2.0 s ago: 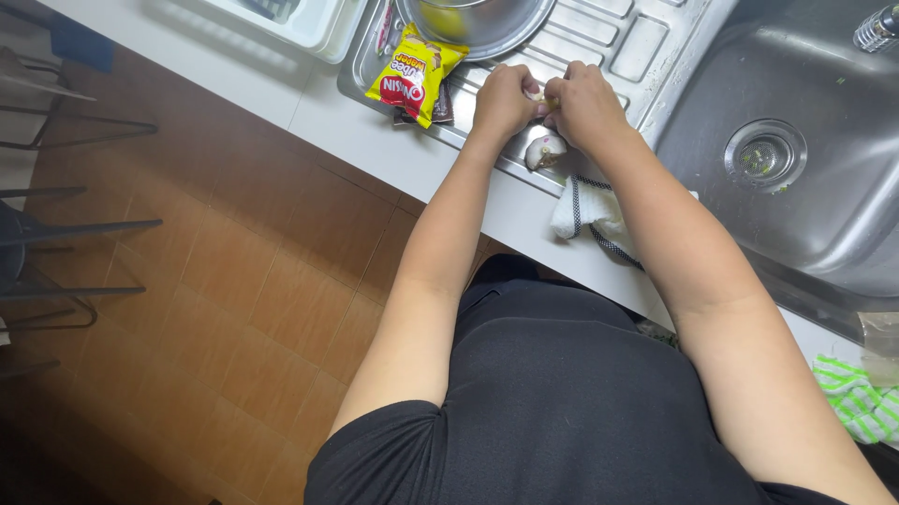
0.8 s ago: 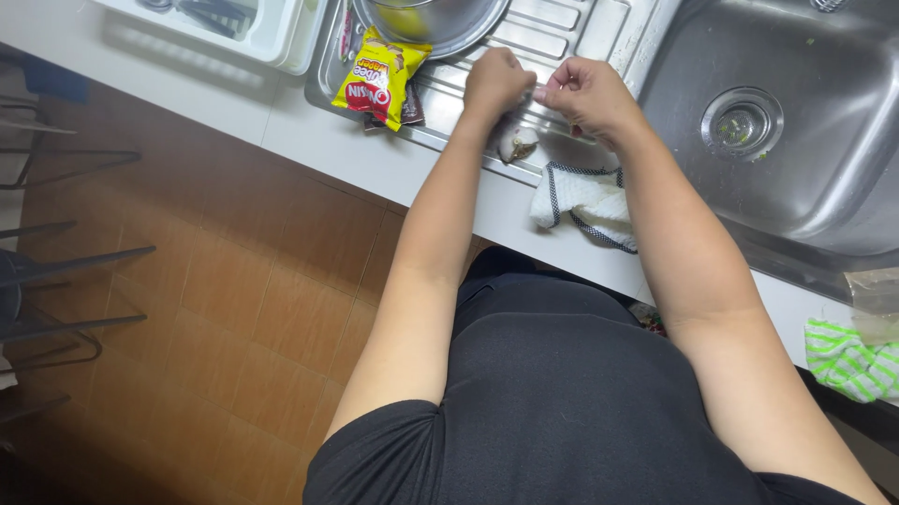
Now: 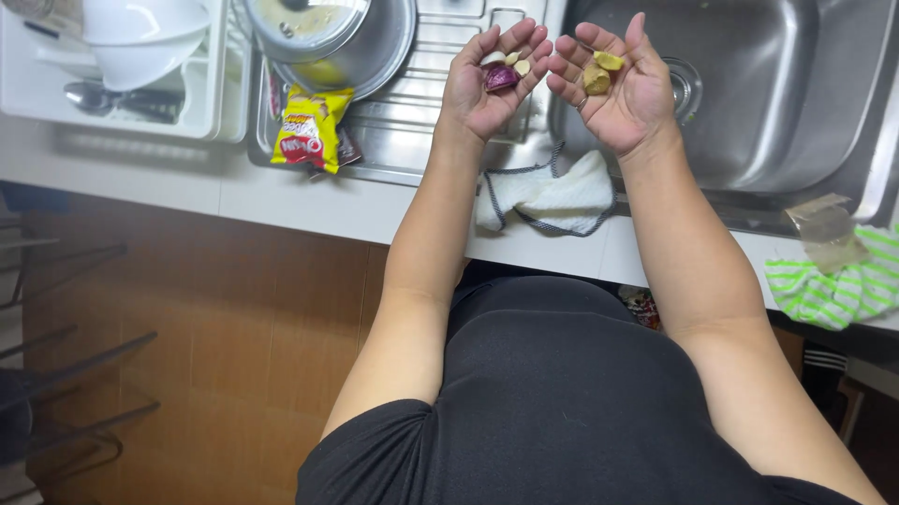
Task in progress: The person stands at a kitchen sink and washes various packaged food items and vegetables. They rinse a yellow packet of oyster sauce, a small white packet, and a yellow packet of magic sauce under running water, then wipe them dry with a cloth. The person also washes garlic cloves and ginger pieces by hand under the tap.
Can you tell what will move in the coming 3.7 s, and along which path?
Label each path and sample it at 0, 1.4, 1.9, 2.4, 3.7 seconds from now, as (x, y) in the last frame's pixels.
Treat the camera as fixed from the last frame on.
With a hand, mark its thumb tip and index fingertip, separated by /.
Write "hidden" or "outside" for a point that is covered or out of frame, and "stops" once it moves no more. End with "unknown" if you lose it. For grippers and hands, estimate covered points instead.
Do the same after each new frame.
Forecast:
yellow ginger pieces: (601, 72) hidden (734, 7) (734, 44) (696, 55)
red onion with garlic cloves: (503, 72) hidden hidden hidden (680, 53)
right hand: (645, 16)/(586, 29) outside outside (729, 6)/(727, 2) (734, 16)/(700, 15)

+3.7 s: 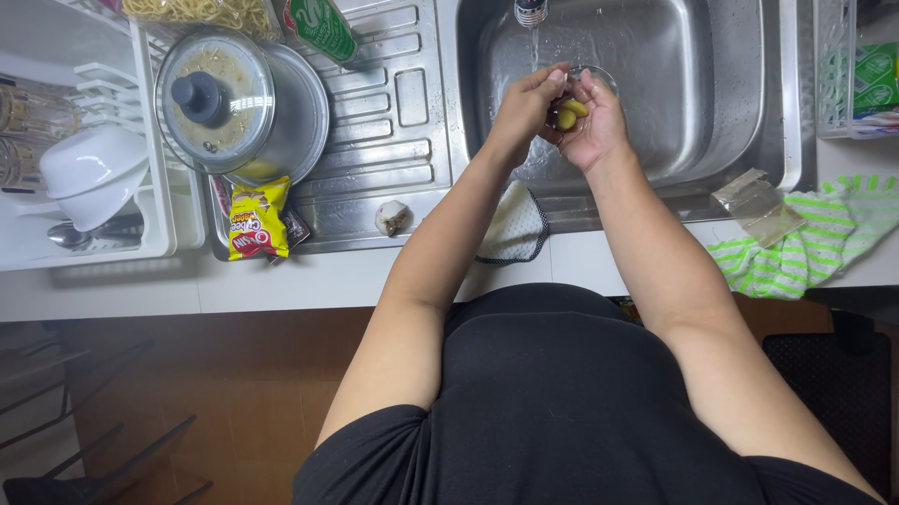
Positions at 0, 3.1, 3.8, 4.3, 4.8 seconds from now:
white garlic bulb: (393, 217) hidden (486, 159) (533, 140) (548, 144)
yellow ginger pieces: (570, 112) (538, 136) hidden hidden (624, 132)
red onion with garlic cloves: (553, 116) (529, 128) (550, 136) (607, 146) hidden
left hand: (556, 77)/(569, 66) (405, 194)/(393, 170) (483, 156)/(488, 132) (550, 165)/(555, 133) (551, 160)/(566, 136)
right hand: (589, 74)/(561, 76) (510, 147)/(511, 123) (553, 141)/(548, 129) (618, 150)/(608, 147) (630, 126)/(617, 117)

